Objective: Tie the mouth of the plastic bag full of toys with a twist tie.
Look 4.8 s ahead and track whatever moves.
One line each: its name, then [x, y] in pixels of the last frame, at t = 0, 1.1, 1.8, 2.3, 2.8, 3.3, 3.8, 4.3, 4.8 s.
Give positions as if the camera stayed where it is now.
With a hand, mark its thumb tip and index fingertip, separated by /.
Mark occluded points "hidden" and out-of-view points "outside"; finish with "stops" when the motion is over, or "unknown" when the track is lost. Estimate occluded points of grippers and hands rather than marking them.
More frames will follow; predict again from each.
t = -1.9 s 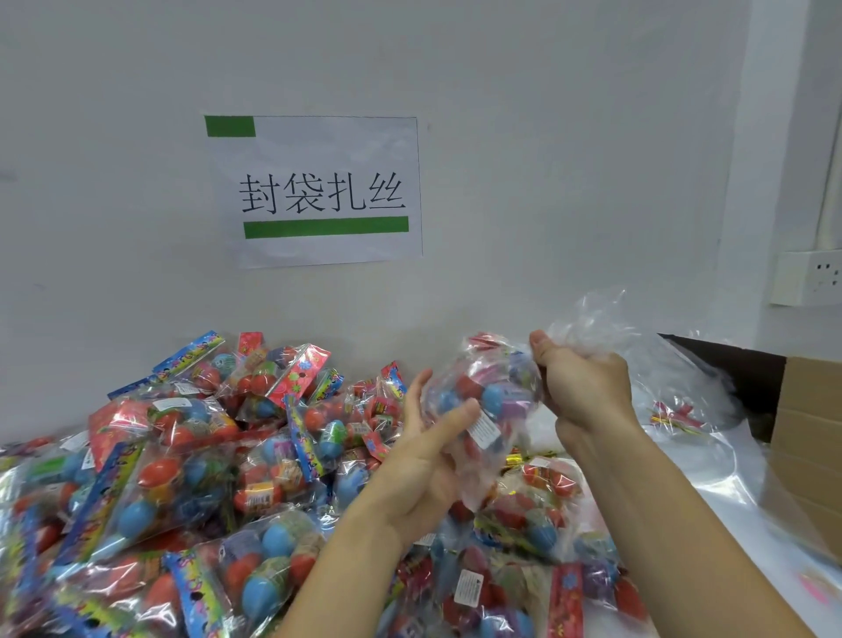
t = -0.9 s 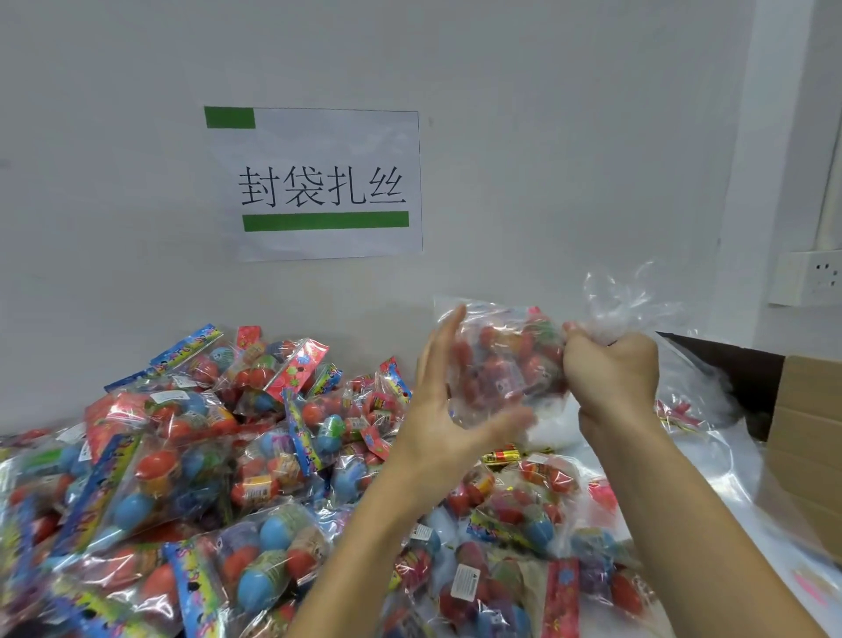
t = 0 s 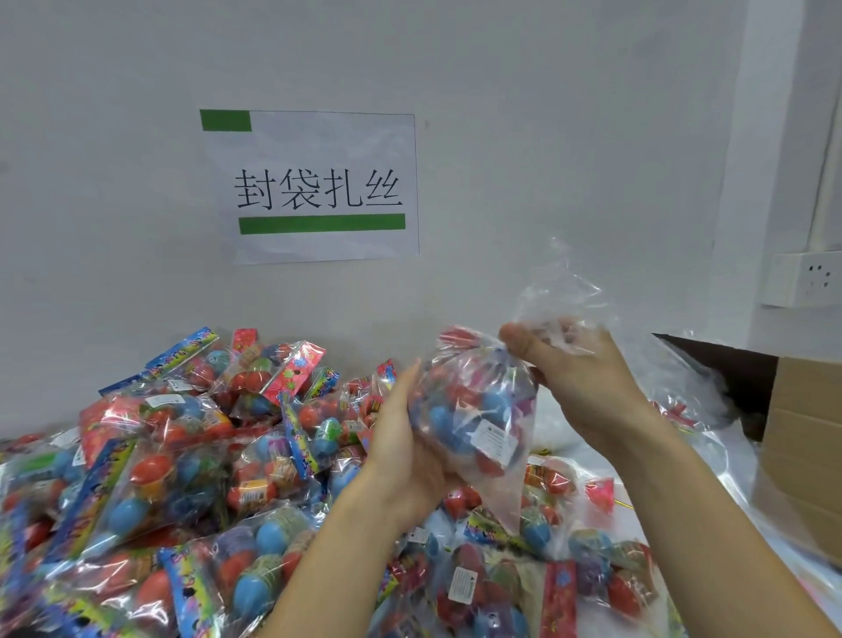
clear plastic bag of toy eggs: [476, 410] [487, 493] [462, 499] [473, 505] stops
gold twist tie: [624, 504] [624, 504] [624, 504] [629, 504] [622, 484] [618, 432] [457, 426] stops
left hand: [432, 356]/[490, 387] [482, 388]/[496, 408] [444, 384]/[438, 429] [471, 390]/[455, 427] [468, 390]/[455, 428] [465, 386]/[453, 425] [465, 391]/[452, 432] [456, 392]/[456, 421] [453, 402]/[454, 423]
right hand: [499, 325]/[500, 341] [486, 406]/[503, 417] [532, 403]/[526, 401] [624, 515]/[631, 509] [647, 483]/[646, 498] [641, 427]/[631, 436] [465, 419]/[470, 442] [457, 422]/[456, 438] [457, 435]/[474, 454]

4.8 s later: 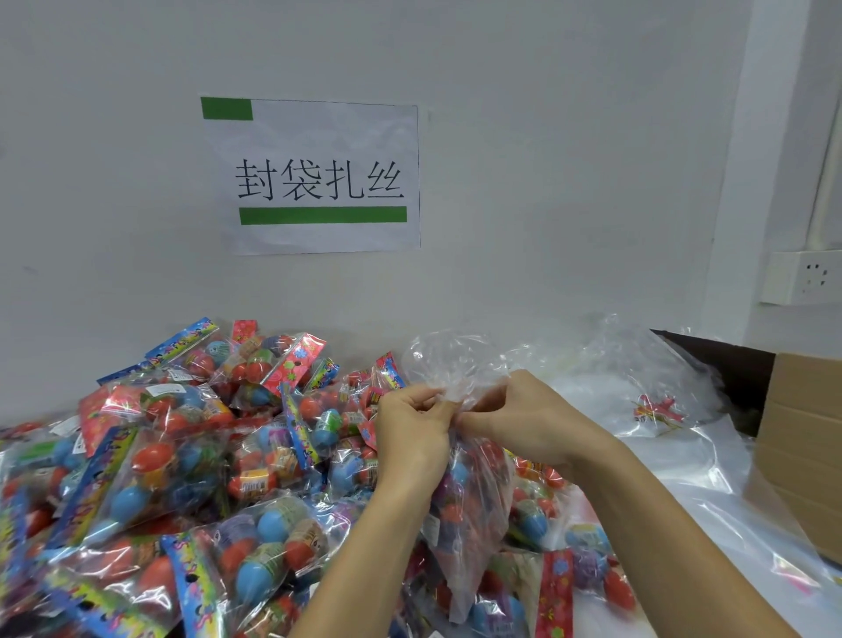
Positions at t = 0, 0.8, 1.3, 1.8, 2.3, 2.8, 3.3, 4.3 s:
clear plastic bag of toy eggs: [471, 497] [472, 478] [476, 469] [477, 480] [467, 470] stops
gold twist tie: [455, 418] [467, 398] [478, 394] [473, 399] [459, 387] [449, 378] stops
left hand: [454, 394]/[455, 415] [466, 397]/[474, 397] [474, 398]/[485, 399] [472, 398]/[469, 392] [459, 385]/[459, 368] [449, 378]/[451, 373] [450, 382]/[450, 368] [450, 378]/[469, 385]
right hand: [458, 426]/[475, 445] [465, 391]/[482, 420] [475, 389]/[481, 425] [460, 389]/[461, 418] [462, 384]/[452, 386] [456, 373]/[457, 351] [456, 375]/[455, 375] [451, 371]/[455, 389]

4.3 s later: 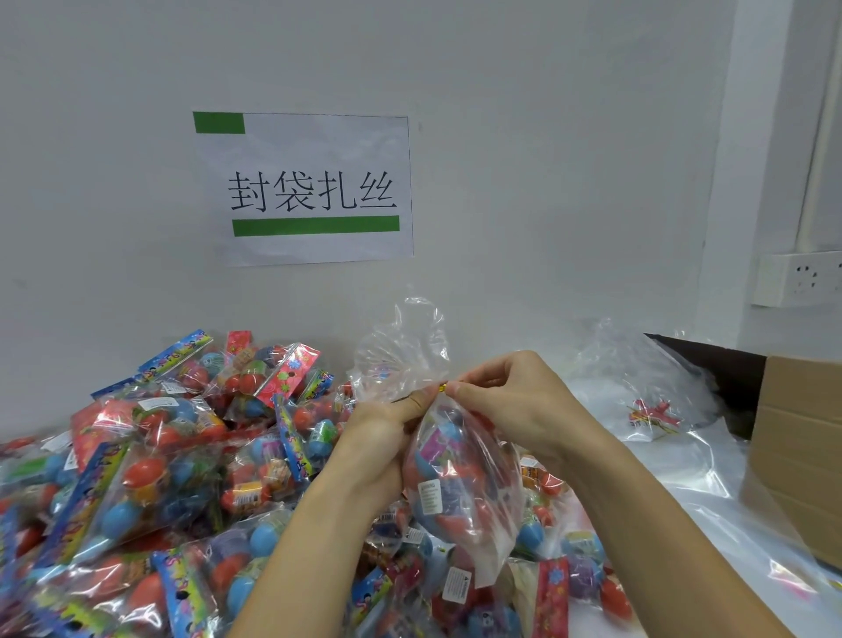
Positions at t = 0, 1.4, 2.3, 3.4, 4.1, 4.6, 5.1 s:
clear plastic bag of toy eggs: [460, 474] [458, 480] [459, 485] [460, 508] [457, 529] [464, 521] [464, 494]
gold twist tie: [443, 388] [440, 390] [454, 396] [465, 416] [461, 437] [458, 428] [454, 405]
left hand: [442, 388]/[461, 393] [439, 389]/[460, 396] [447, 390]/[449, 378] [467, 412]/[454, 381] [487, 421]/[472, 393] [454, 428]/[463, 414] [443, 397]/[440, 381]
right hand: [443, 380]/[447, 398] [449, 387]/[440, 391] [456, 376]/[448, 401] [475, 415]/[512, 426] [463, 440]/[474, 443] [459, 433]/[465, 434] [466, 397]/[456, 406]

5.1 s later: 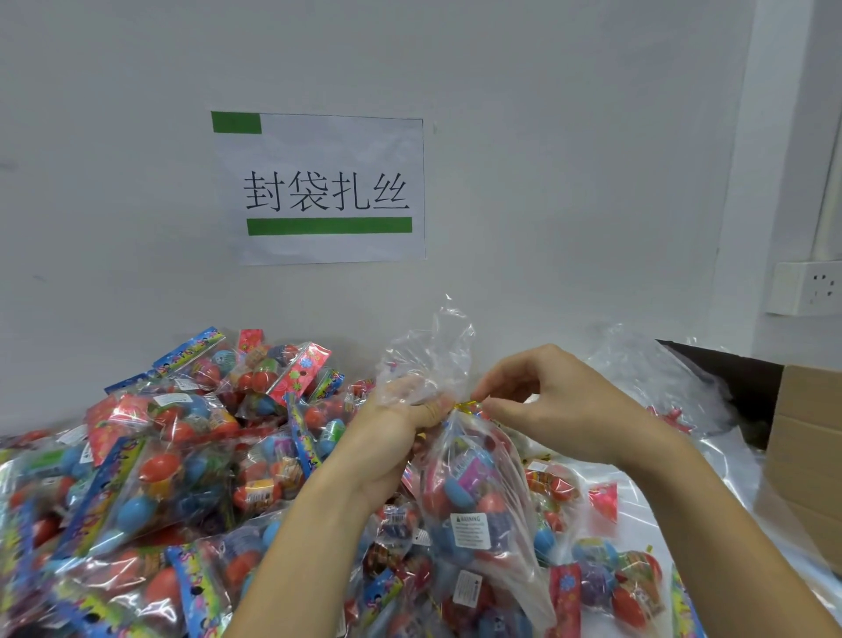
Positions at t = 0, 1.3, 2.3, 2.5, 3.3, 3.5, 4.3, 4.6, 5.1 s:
left hand: [457, 399]/[453, 383] [457, 402]/[468, 391] [460, 405]/[467, 395] [454, 400]/[465, 400] [450, 407]/[459, 417] [452, 410]/[465, 416] [457, 401]/[472, 396] [454, 398]/[466, 393] [452, 404]/[466, 403]
right hand: [480, 400]/[470, 409] [456, 378]/[467, 426] [467, 419]/[469, 436] [463, 406]/[461, 415] [465, 406]/[455, 408] [467, 406]/[459, 411] [461, 405]/[471, 442] [460, 412]/[467, 438] [461, 404]/[465, 425]

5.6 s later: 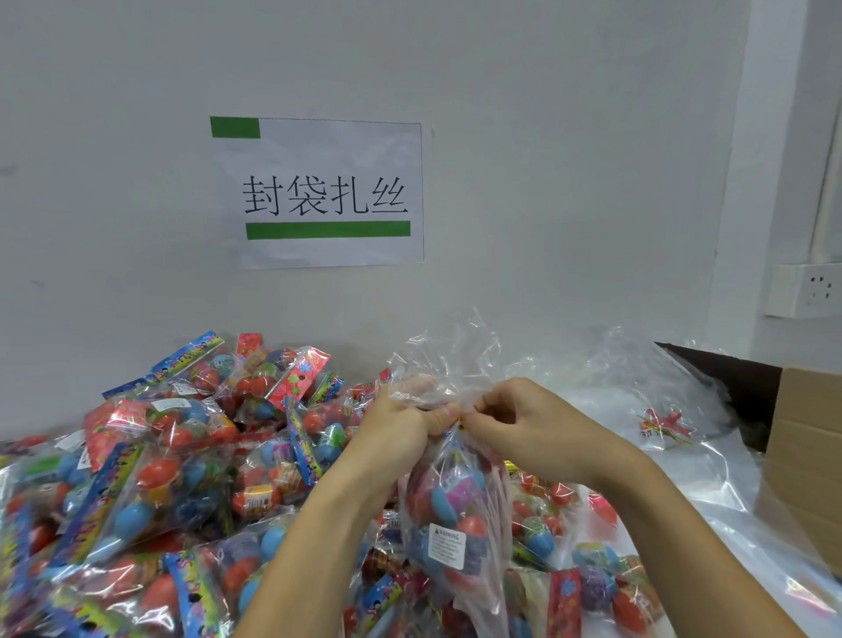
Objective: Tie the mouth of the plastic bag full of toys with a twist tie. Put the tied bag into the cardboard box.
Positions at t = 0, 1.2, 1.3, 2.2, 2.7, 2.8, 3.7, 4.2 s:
clear plastic bag of toy eggs: [458, 513] [457, 520] [458, 520] [473, 508] [464, 484] [472, 486] [503, 414] [749, 300]
gold twist tie: [462, 417] [468, 432] [467, 429] [456, 418] [459, 396] [464, 398] [556, 358] outside
left hand: [454, 410]/[473, 408] [462, 419]/[478, 408] [463, 415]/[479, 406] [454, 407]/[461, 397] [448, 383]/[445, 390] [457, 382]/[449, 395] [489, 383]/[441, 349] [438, 360]/[436, 363]
right hand: [458, 416]/[482, 458] [464, 429]/[512, 434] [467, 426]/[503, 439] [456, 418]/[480, 430] [442, 419]/[425, 416] [428, 448]/[425, 414] [517, 377]/[496, 375] [780, 282]/[774, 291]

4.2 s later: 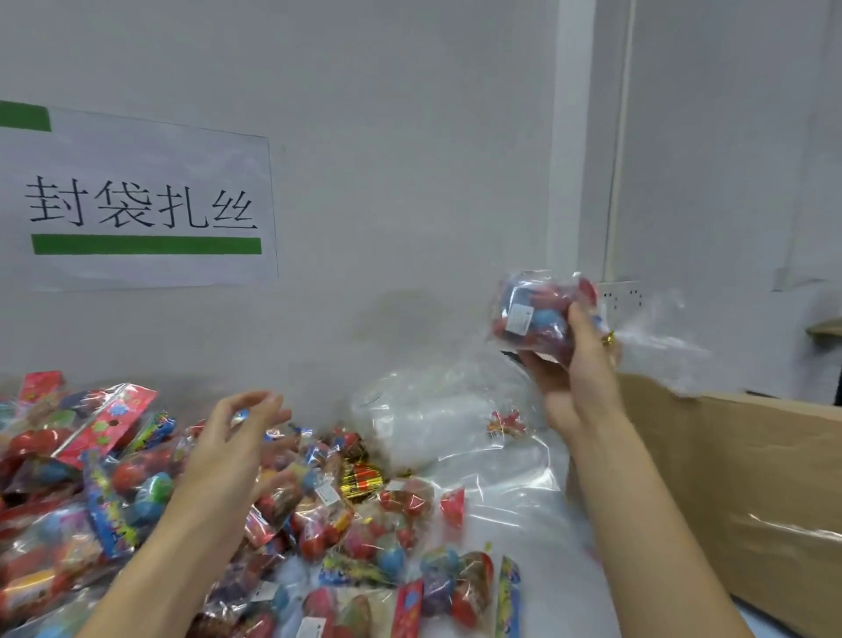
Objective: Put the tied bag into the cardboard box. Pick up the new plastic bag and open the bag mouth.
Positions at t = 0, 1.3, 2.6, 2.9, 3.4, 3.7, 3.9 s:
toy egg packet with blue and red header: [467, 585] [486, 602] outside stops
toy egg packet with red header: [414, 501] [414, 501] [414, 515] [409, 521] [320, 396] [278, 433] [278, 433]
gold twist tie: hidden hidden [469, 534] [470, 532] [455, 507] [401, 492] [364, 507]
left hand: [276, 391]/[276, 393] outside/[489, 510] [449, 484]/[447, 475] [454, 535]/[442, 494] [362, 395]/[336, 361] [376, 484]/[378, 448] outside/[340, 603]
right hand: [563, 304]/[563, 311] [464, 516]/[443, 485] [487, 524]/[461, 511] [479, 536]/[465, 525] [467, 513]/[451, 510] [408, 501]/[397, 496] [364, 512]/[341, 498]

